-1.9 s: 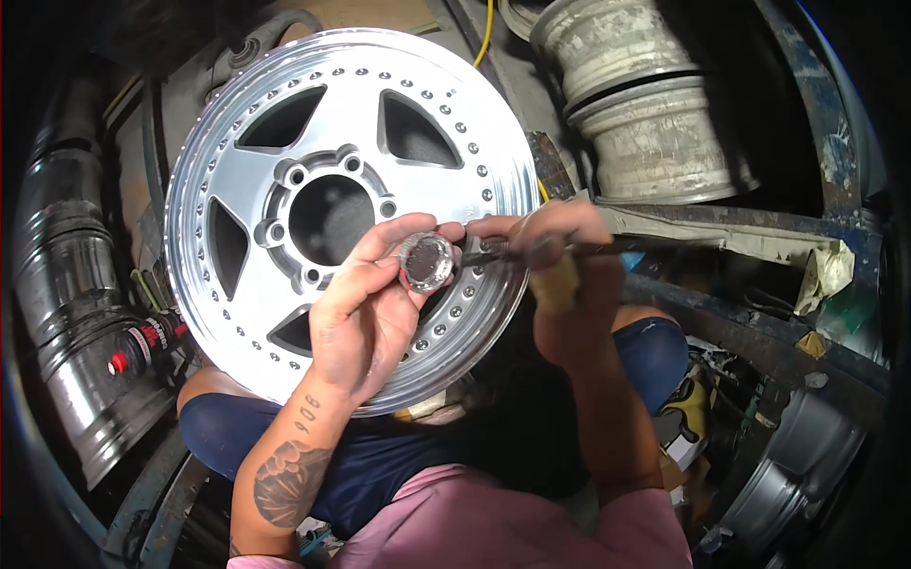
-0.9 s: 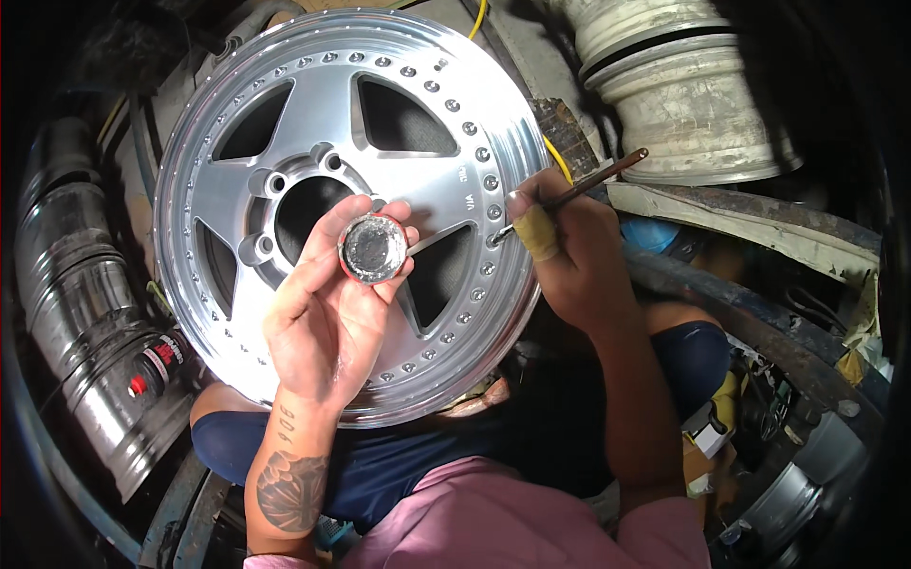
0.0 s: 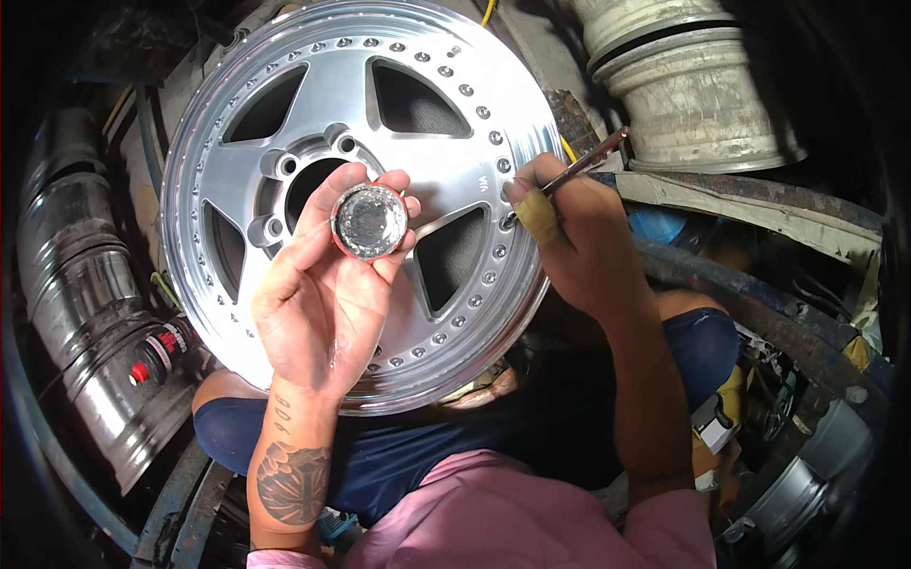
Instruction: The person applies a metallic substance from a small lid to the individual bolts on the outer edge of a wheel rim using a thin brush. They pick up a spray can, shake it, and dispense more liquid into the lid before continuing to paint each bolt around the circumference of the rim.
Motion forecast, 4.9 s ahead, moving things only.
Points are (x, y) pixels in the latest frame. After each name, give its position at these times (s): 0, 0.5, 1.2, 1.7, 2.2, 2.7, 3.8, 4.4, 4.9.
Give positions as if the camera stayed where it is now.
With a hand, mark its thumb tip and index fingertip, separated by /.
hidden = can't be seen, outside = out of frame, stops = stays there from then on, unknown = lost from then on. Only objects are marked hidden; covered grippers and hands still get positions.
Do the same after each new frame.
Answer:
small round lid of metallic paint: (370, 220) (364, 220) (361, 222) (371, 225) (365, 222) (359, 220) (256, 241) (324, 276) (400, 372)
thin paintbrush: (567, 175) (569, 168) (586, 158) (581, 161) (582, 162) (640, 157) (642, 90) (629, 8) (637, 134)
right hand: (512, 196)/(529, 196) (511, 193)/(529, 189) (529, 179)/(555, 196) (528, 189)/(559, 205) (528, 186)/(546, 188) (588, 147)/(579, 165) (642, 59)/(593, 79) outside (663, 109)/(616, 114)

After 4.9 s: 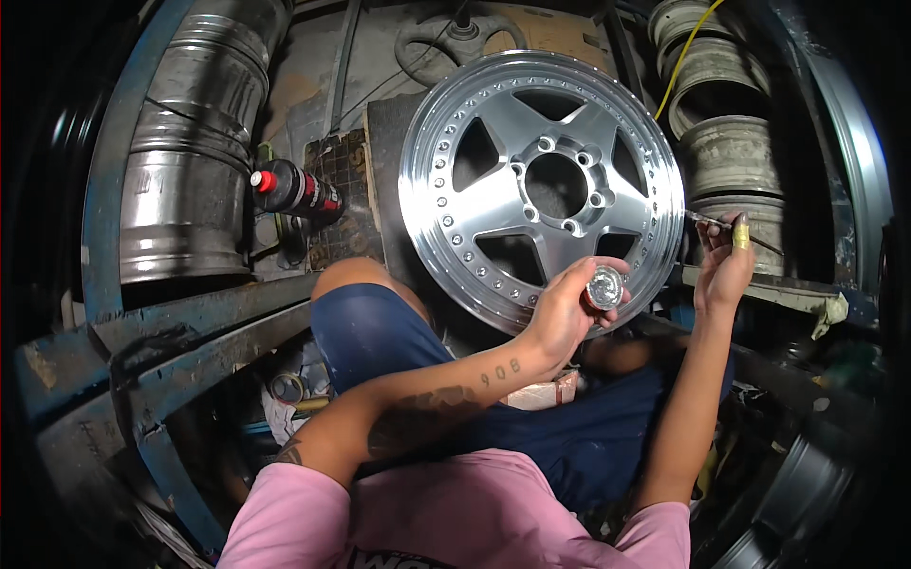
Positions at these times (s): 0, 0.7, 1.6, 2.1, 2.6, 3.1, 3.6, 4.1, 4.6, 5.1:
small round lid of metallic paint: (605, 287) (372, 224) (327, 228) (369, 81) (386, 124) (361, 196) (366, 163) (369, 178) (387, 229) (454, 296)
thin paintbrush: (732, 228) (697, 200) (676, 284) (687, 200) (678, 275) (678, 185) (664, 232) (677, 219) (691, 182) (684, 187)
polished silver five-spoke wheel rim: (552, 186) (558, 185) (534, 239) (546, 238) (533, 245) (546, 201) (548, 194) (553, 182) (560, 179) (575, 180)
left hand: (591, 259)/(624, 266) (339, 223)/(368, 195) (303, 229)/(325, 199) (348, 74)/(379, 57) (372, 105)/(404, 110) (345, 180)/(373, 171) (342, 148)/(376, 149) (353, 164)/(384, 162) (363, 213)/(399, 211) (427, 286)/(455, 274)
right hand: (744, 220)/(727, 217) (702, 184)/(691, 195) (667, 273)/(659, 290) (687, 189)/(676, 201) (670, 262)/(660, 280) (680, 169)/(673, 181) (659, 214)/(652, 228) (679, 204)/(670, 216) (690, 167)/(684, 174) (688, 167)/(671, 181)

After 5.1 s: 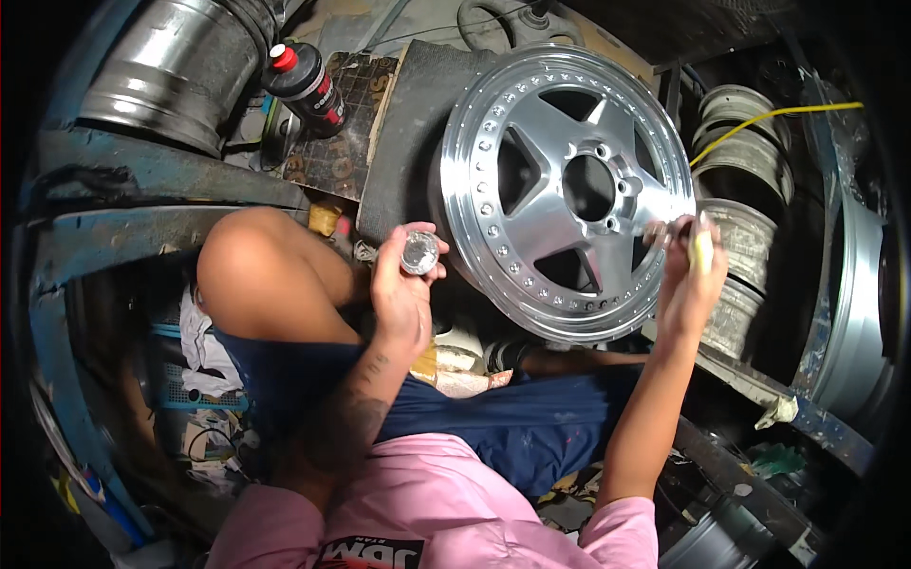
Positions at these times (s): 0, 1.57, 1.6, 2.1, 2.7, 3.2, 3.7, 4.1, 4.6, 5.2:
small round lid of metallic paint: (419, 253) (483, 259) (483, 259) (487, 260) (431, 226) (428, 221) stops
thin paintbrush: (690, 236) (579, 304) (579, 304) (580, 300) (552, 343) (544, 332) stops
left hand: (394, 232)/(428, 230) (467, 264)/(487, 228) (467, 263)/(487, 228) (465, 259)/(487, 230) (390, 211)/(433, 195) stops
right hand: (701, 219)/(679, 225) (562, 305)/(544, 287) (561, 305)/(544, 287) (580, 303)/(554, 285) (538, 326)/(539, 314) (527, 308)/(531, 301) (526, 303)/(528, 299) (524, 303)/(526, 299) (525, 303)/(526, 299) (534, 306)/(535, 303)

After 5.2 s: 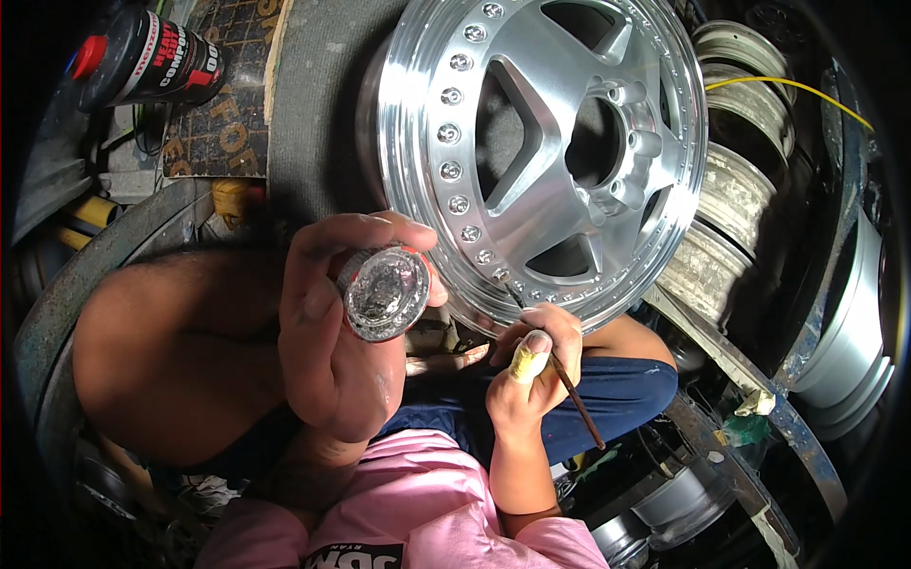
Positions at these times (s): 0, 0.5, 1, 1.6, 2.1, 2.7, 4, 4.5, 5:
small round lid of metallic paint: (386, 293) (370, 292) (329, 287) (339, 270) (343, 264) (351, 264) (298, 253) (374, 200) (396, 190)
thin paintbrush: (555, 364) (589, 399) (657, 420) (730, 395) (732, 373) (732, 364) (758, 142) (666, 37) (662, 41)
left hand: (307, 304)/(379, 226) (283, 292)/(358, 222) (252, 279)/(320, 226) (281, 262)/(339, 226) (282, 250)/(347, 221) (292, 248)/(352, 218) (243, 246)/(299, 211) (294, 184)/(376, 171) (304, 178)/(394, 170)
right hand: (538, 338)/(533, 317) (604, 406)/(579, 376) (673, 439)/(660, 405) (743, 390)/(738, 376) (746, 364)/(737, 355) (746, 358)/(734, 352) (772, 141)/(752, 136) (660, 25)/(625, 27) (629, 28)/(616, 26)

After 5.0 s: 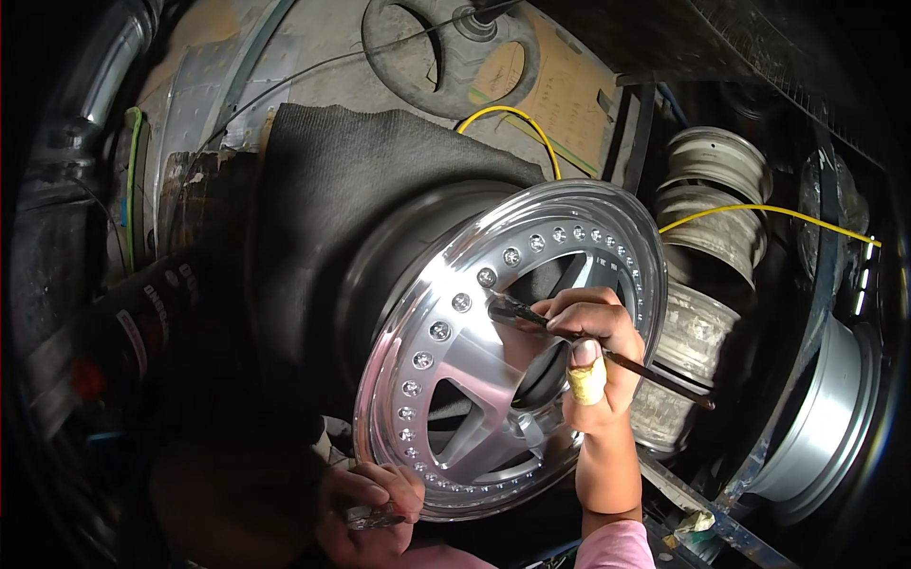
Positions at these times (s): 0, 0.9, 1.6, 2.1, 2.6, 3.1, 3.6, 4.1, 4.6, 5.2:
thin paintbrush: (599, 349) (600, 345) (590, 348) (584, 351) (573, 364) (574, 364) (575, 366) (575, 364) (579, 359) (584, 351)
left hand: (323, 514)/(372, 496) (325, 520)/(375, 500) (338, 520)/(378, 502) (381, 523)/(381, 502) (355, 514)/(382, 502) (343, 515)/(382, 503) (372, 515)/(383, 502) (351, 511)/(384, 505) stops
right hand: (567, 341)/(559, 323) (584, 336)/(572, 318) (566, 344)/(562, 318) (560, 337)/(556, 319) (547, 351)/(549, 326) (544, 345)/(550, 327) (545, 349)/(550, 328) (545, 351)/(549, 328) (553, 342)/(553, 322) (562, 337)/(556, 320)

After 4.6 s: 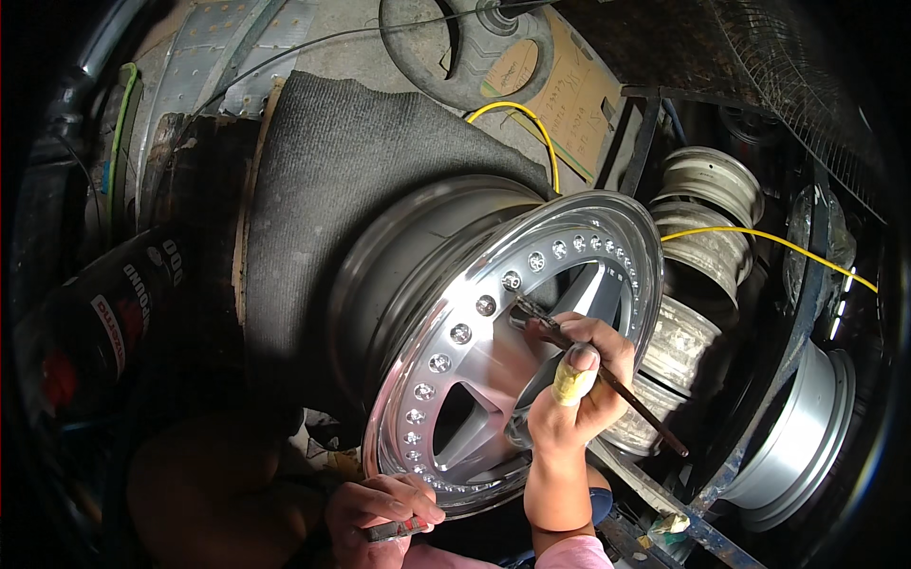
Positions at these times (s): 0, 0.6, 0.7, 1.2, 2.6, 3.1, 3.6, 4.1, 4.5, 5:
small round lid of metallic paint: (394, 531) (395, 530) (395, 531) (396, 531) (391, 528) (370, 513) (487, 516) (510, 495) (511, 488) (511, 483)
thin paintbrush: (598, 368) (603, 362) (604, 362) (606, 358) (675, 479) (660, 490) (691, 384) (657, 337) (658, 325) (657, 316)
left hand: (370, 526)/(398, 513) (366, 525)/(396, 510) (367, 526)/(397, 511) (378, 533)/(397, 512) (350, 537)/(391, 505) (335, 515)/(367, 492) (455, 510)/(497, 496) (486, 486)/(516, 475) (487, 480)/(519, 469) (487, 474)/(519, 462)
right hand: (576, 352)/(571, 330) (586, 347)/(575, 328) (587, 346)/(574, 329) (586, 339)/(579, 325) (689, 486)/(679, 470) (672, 486)/(656, 474) (683, 375)/(678, 356) (636, 308)/(634, 293) (626, 292)/(624, 284) (622, 282)/(621, 279)

